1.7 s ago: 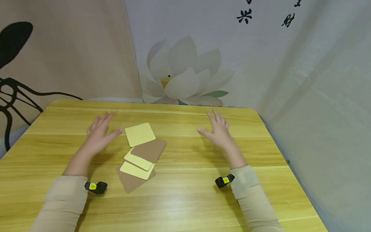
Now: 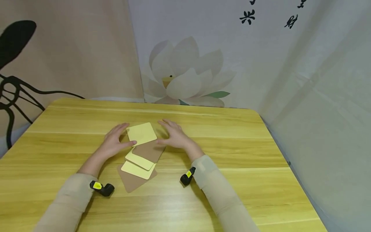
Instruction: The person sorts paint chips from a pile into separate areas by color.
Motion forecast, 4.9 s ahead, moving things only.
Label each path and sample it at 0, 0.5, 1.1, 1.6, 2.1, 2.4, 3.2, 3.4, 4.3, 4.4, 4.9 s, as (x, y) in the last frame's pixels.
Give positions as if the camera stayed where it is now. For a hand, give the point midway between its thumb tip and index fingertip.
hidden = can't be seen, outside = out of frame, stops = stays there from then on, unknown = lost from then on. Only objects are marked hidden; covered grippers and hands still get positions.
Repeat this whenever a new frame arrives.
yellow paint chip: (141, 133) (141, 133) (142, 134) (141, 134) (141, 135) (141, 135) (144, 133) (147, 133) (170, 134) (173, 135) (188, 136)
left hand: (129, 132) (130, 134) (131, 136) (131, 136) (131, 137) (131, 137) (135, 136) (138, 136) (161, 135) (164, 135) (179, 137)

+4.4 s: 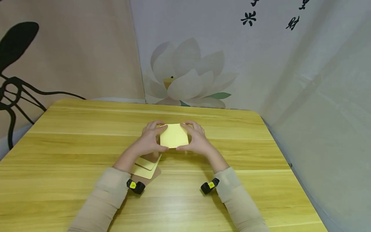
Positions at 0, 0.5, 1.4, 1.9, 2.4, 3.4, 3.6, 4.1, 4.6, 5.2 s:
yellow paint chip: (174, 136) (188, 137) (194, 139) stops
left hand: (165, 136) (179, 138) (185, 140) (185, 142) (185, 142) (172, 139) (165, 139) (150, 142) (142, 143) (142, 143)
right hand: (175, 135) (189, 138) (194, 139) (193, 141) (193, 141) (188, 137) (183, 138) (170, 141) (159, 145) (152, 148)

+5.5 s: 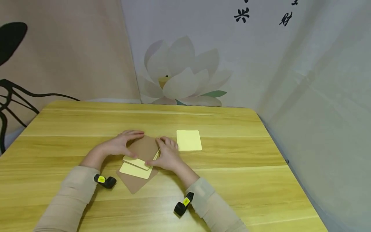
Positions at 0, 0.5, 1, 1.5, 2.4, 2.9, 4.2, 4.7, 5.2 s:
brown paint chip: (143, 149) (143, 149) (143, 148) (146, 147) (163, 151) (174, 157) (192, 167) stops
left hand: (138, 146) (138, 146) (138, 146) (140, 146) (157, 151) (168, 157) (185, 169) (185, 169) (183, 166)
right hand: (148, 150) (149, 150) (150, 149) (152, 147) (169, 152) (180, 157) (196, 167) (196, 168) (194, 164)

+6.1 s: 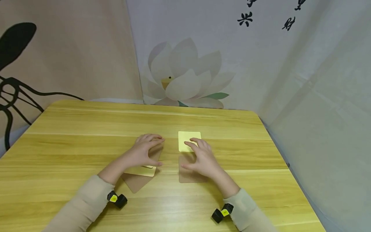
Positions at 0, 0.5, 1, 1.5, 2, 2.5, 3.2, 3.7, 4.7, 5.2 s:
brown paint chip: (152, 151) (152, 151) (152, 151) (148, 149) (149, 149) (149, 148) (157, 148) (167, 152) (187, 163) (192, 167)
left hand: (160, 151) (148, 146) (142, 145) (141, 146) (142, 147) (143, 148) (150, 149) (159, 152) (178, 164) (184, 168)
right hand: (179, 153) (164, 150) (156, 149) (151, 150) (151, 150) (153, 150) (161, 150) (171, 153) (190, 164) (195, 167)

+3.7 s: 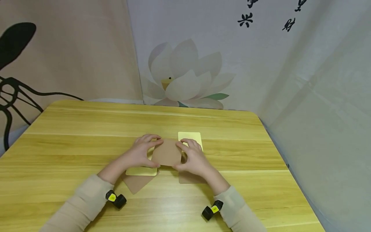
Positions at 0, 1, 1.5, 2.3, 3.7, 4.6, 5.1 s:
brown paint chip: (167, 152) (187, 164) (192, 167) stops
left hand: (158, 153) (178, 164) (184, 169) (184, 170) (154, 157) (136, 151) (133, 150)
right hand: (171, 154) (190, 164) (195, 168) (196, 170) (178, 156) (157, 153) (150, 153)

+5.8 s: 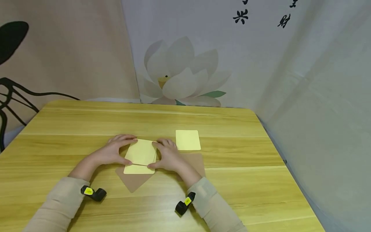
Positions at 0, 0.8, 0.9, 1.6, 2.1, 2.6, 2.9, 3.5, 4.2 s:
yellow paint chip: (141, 152) (143, 150) (145, 149) (166, 145) (179, 142) (187, 139) stops
left hand: (132, 151) (135, 150) (138, 149) (156, 146) (170, 143) (178, 140) unknown
right hand: (147, 154) (150, 151) (152, 150) (170, 147) (183, 144) (190, 141) stops

